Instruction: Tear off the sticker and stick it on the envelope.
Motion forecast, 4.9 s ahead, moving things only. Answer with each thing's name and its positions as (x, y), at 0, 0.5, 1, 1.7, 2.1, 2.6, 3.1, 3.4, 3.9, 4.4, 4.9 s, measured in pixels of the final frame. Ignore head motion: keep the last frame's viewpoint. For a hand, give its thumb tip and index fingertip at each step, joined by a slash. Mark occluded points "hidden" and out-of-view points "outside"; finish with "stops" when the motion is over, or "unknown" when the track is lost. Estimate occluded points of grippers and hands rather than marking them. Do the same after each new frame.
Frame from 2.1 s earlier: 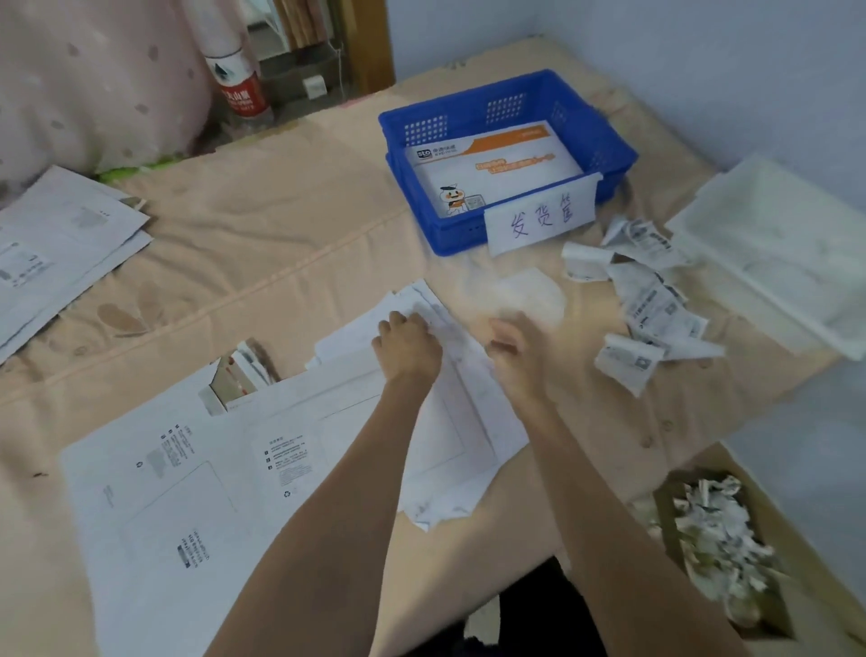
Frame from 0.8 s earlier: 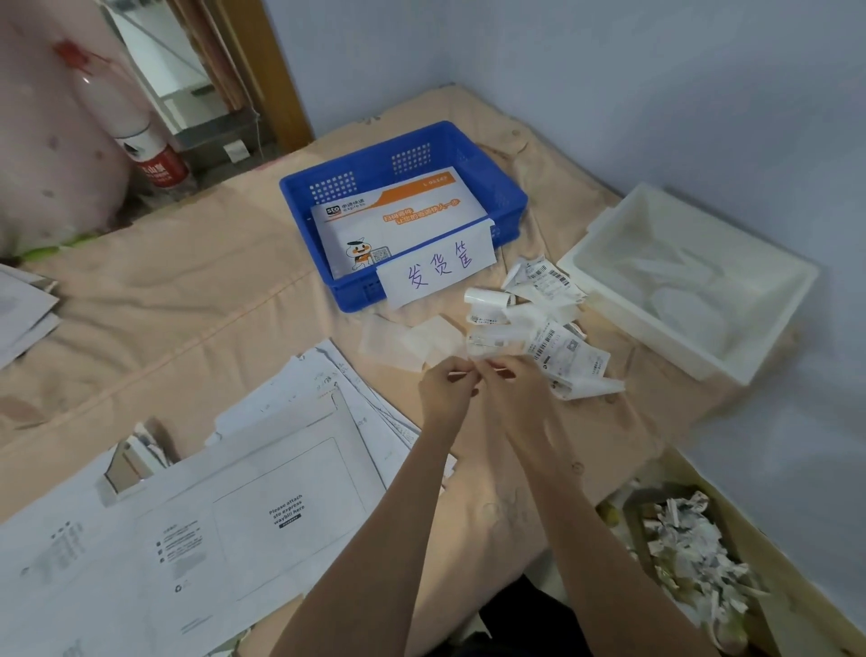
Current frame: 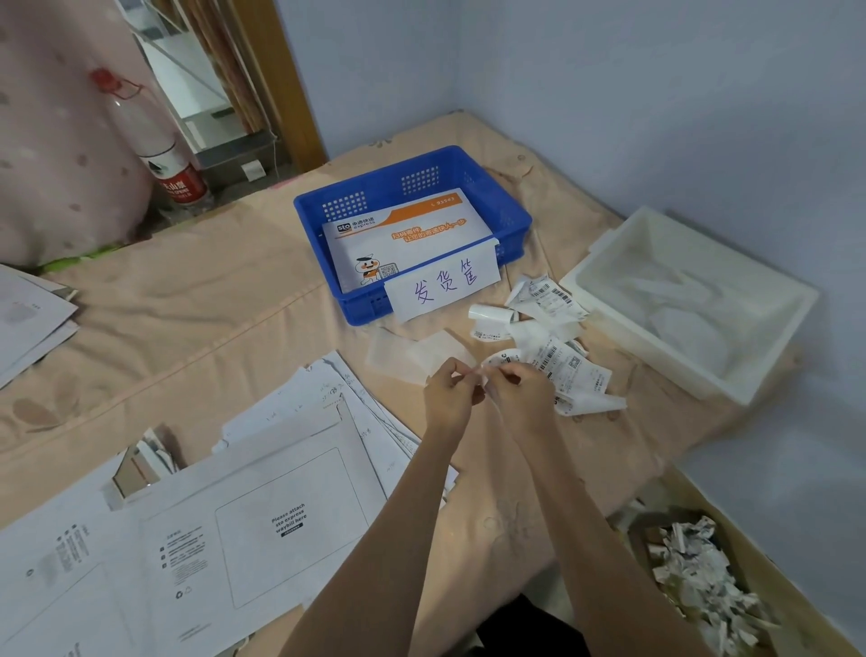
printed shipping label sticker: (497, 360) (482, 389) (482, 361) (480, 365) (482, 364) (484, 369) (476, 382) (475, 380) (462, 384) (465, 395) (467, 396)
left hand: (473, 380)/(475, 384) (455, 388)/(460, 389) (462, 376)/(464, 387) (447, 376)/(450, 389) (456, 387)/(462, 391) (446, 382)/(452, 388) (445, 390)/(451, 395) (458, 396)/(463, 402) (442, 367)/(454, 385) (430, 371)/(448, 384) (430, 378)/(441, 393)
right hand: (487, 367)/(488, 385) (494, 362)/(479, 383) (474, 377)/(474, 388) (467, 385)/(464, 394) (476, 391)/(478, 400) (461, 389)/(462, 396) (495, 364)/(474, 380) (492, 361)/(489, 384) (477, 361)/(474, 376) (479, 365)/(473, 381) (483, 367)/(479, 380)

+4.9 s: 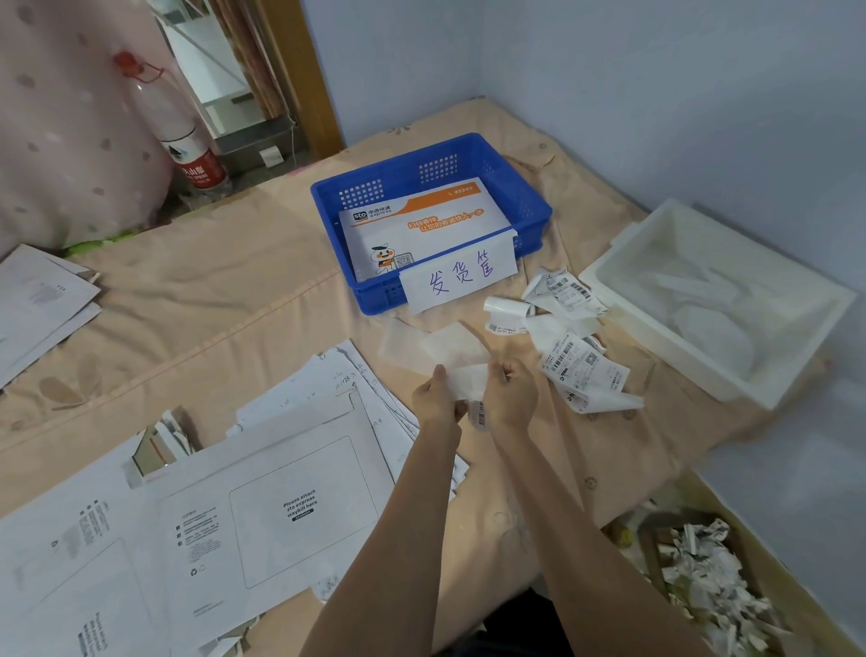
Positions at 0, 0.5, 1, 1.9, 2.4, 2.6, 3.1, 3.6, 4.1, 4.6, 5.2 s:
printed shipping label sticker: (480, 390) (485, 390) (486, 393) (485, 398) (490, 401) (493, 399) (501, 399) (506, 396) (508, 394) (510, 391) (590, 359)
translucent sticker backing paper: (460, 382) (433, 383) (434, 389) (428, 395) (432, 398) (433, 397) (438, 397) (441, 395) (437, 394) (434, 390) (392, 376)
left hand: (443, 371)/(454, 386) (409, 377)/(413, 384) (408, 386)/(410, 385) (400, 394)/(396, 391) (404, 399)/(399, 397) (404, 396)/(403, 390) (408, 397)/(405, 394) (410, 397)/(403, 398) (406, 396)/(399, 389) (400, 395)/(392, 392) (376, 372)/(381, 374)
right hand: (498, 361)/(493, 374) (518, 371)/(514, 374) (519, 375)/(515, 380) (522, 379)/(516, 387) (528, 386)/(521, 392) (530, 386)/(525, 395) (539, 388)/(531, 396) (550, 384)/(540, 392) (545, 377)/(541, 379) (550, 375)/(543, 380) (619, 339)/(610, 339)

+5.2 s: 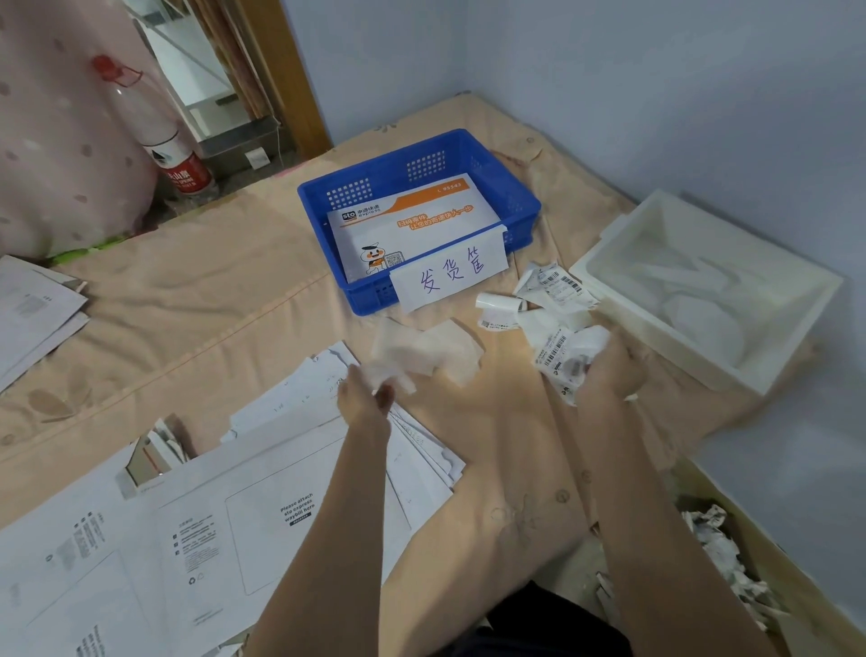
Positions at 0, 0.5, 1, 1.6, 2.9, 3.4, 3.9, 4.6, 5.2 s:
printed shipping label sticker: (582, 352) (544, 352) (536, 348) (527, 353) (318, 490) (298, 496) (300, 501) (306, 502) (310, 500)
translucent sticker backing paper: (386, 377) (426, 344) (447, 351) (480, 384) (476, 396) stops
left hand: (369, 373)/(374, 375) (443, 336)/(425, 355) (441, 337)/(449, 355) (457, 352)/(459, 356) (296, 483)/(298, 487) (282, 496)/(275, 515) (272, 486)/(265, 496) (270, 475)/(265, 489) (272, 473)/(267, 486)
right hand: (611, 331)/(601, 332) (569, 330)/(556, 341) (554, 321)/(543, 336) (552, 321)/(533, 328) (330, 477)/(332, 455) (303, 465)/(299, 468) (302, 460)/(313, 483) (306, 453)/(317, 463) (310, 452)/(321, 470)

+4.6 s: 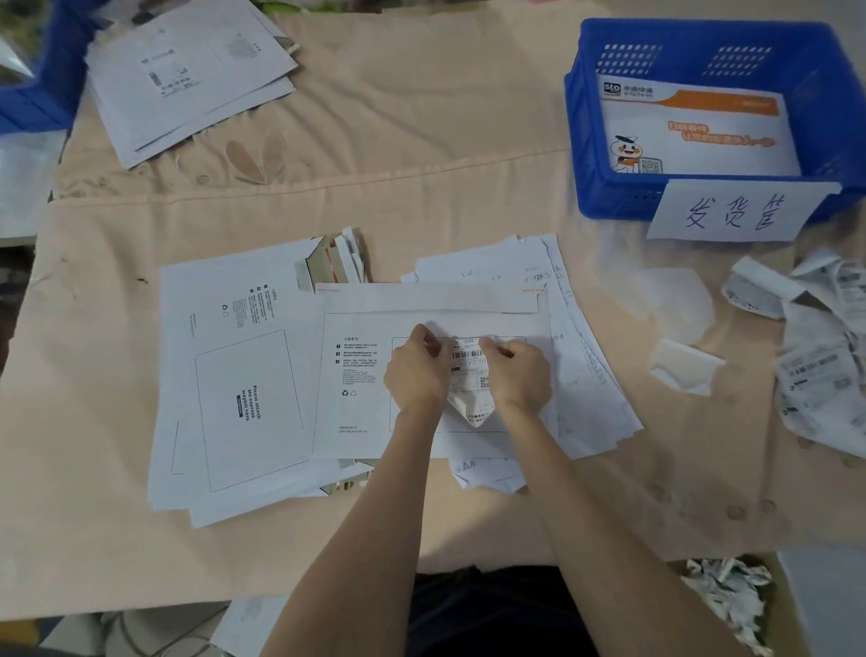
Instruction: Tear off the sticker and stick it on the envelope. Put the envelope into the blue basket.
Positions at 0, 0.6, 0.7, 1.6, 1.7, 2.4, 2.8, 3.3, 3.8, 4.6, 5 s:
printed shipping label sticker: (468, 379) (469, 379) (469, 379) (468, 356) (470, 360) (470, 381) (472, 397) (471, 400) (471, 398) (464, 393) (507, 348)
white and orange express envelope: (433, 371) (433, 371) (433, 371) (433, 371) (433, 371) (433, 371) (433, 371) (433, 371) (433, 371) (435, 387) (475, 368)
left hand: (445, 336)/(435, 348) (444, 335)/(431, 344) (444, 336)/(430, 345) (429, 335)/(419, 342) (435, 339)/(423, 344) (458, 393)/(434, 386) (448, 426)/(432, 409) (450, 439)/(438, 405) (447, 430)/(436, 356) (543, 384)/(526, 356) (589, 301)/(575, 285)
right hand: (488, 334)/(488, 348) (489, 334)/(488, 356) (490, 335)/(488, 357) (508, 336)/(502, 368) (499, 342)/(503, 377) (475, 388)/(506, 412) (469, 417)/(509, 429) (473, 444)/(514, 440) (503, 444)/(509, 444) (566, 387)/(548, 394) (585, 332)/(570, 318)

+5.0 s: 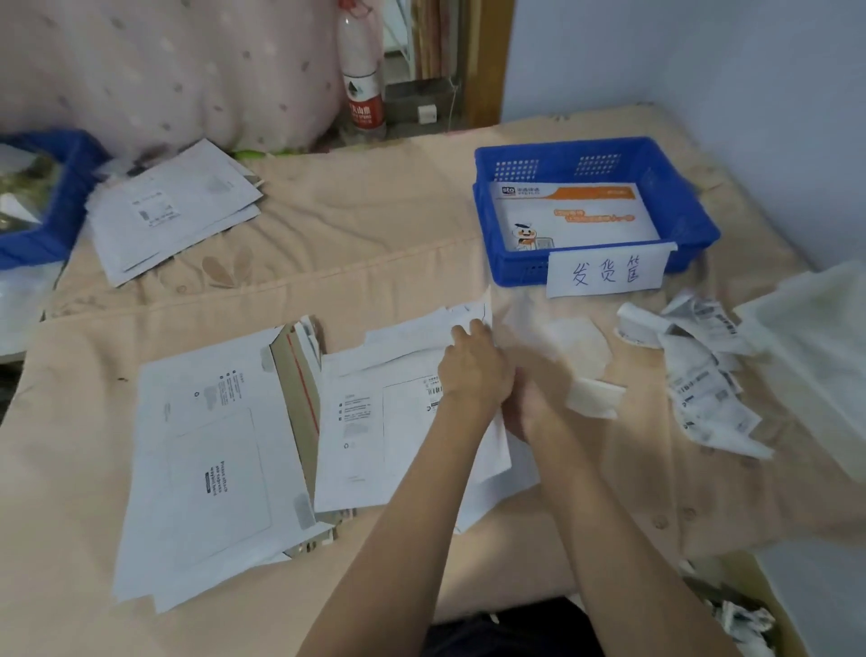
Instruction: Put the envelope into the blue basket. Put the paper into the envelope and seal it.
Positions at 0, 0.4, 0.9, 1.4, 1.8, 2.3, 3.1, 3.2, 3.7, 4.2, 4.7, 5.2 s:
white and orange express envelope: (410, 413) (528, 235) (565, 285) (607, 194) (592, 200) (578, 220) stops
white express envelope with open flap: (221, 461) (221, 461) (221, 461) (221, 461) (221, 461) (221, 461) (221, 461) (221, 461) (221, 461) (221, 461) (279, 441) (293, 409)
left hand: (485, 345)/(478, 335) (538, 214)/(547, 207) (504, 243)/(482, 234) (532, 186)/(511, 165) (530, 203)/(510, 179) (519, 226)/(514, 210) (493, 209)/(486, 201) (467, 233)/(460, 225) (302, 372)/(297, 361) (225, 451)/(221, 437) (246, 450)/(224, 438) (292, 414)/(250, 377)

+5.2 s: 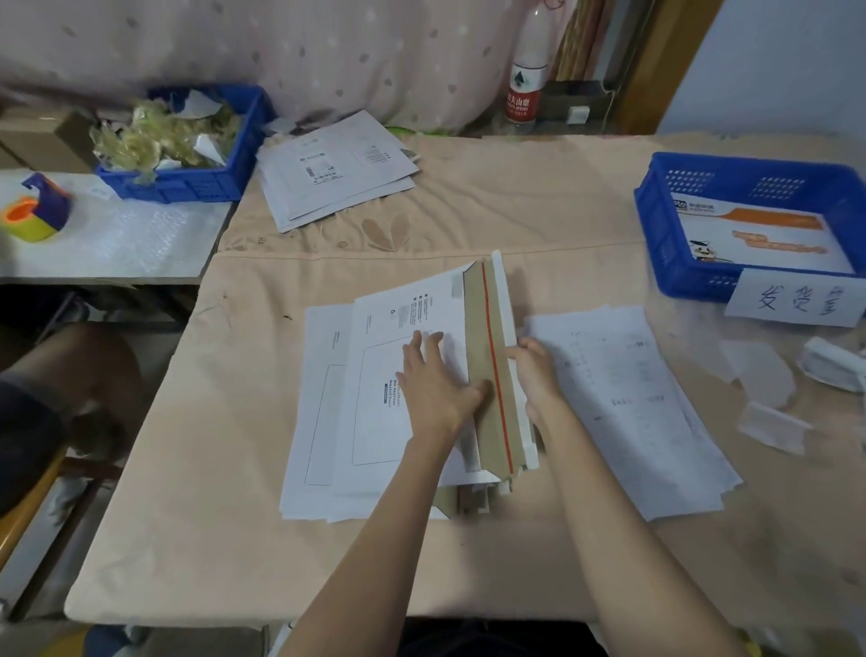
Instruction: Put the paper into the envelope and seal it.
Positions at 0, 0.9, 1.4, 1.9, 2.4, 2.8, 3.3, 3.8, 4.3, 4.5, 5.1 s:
white express envelope with open flap: (426, 379) (458, 379) (456, 374) (463, 369) (479, 368) (504, 377) (504, 383) (482, 372) (481, 364) (487, 364) (497, 369)
white paper sheet with writing: (620, 404) (620, 404) (620, 404) (620, 404) (620, 404) (620, 404) (632, 412) (663, 366) (625, 372) (612, 365) (590, 367)
left hand: (483, 379)/(441, 336) (474, 365)/(494, 315) (499, 356)/(491, 303) (466, 337)/(483, 308) (478, 336)/(499, 309) (510, 350)/(524, 324) (523, 352)/(531, 328) (506, 341)/(512, 317) (514, 335)/(517, 312) (525, 334)/(522, 312) (528, 340)/(529, 307)
right hand: (503, 353)/(500, 346) (514, 355)/(480, 346) (463, 350)/(471, 348) unknown

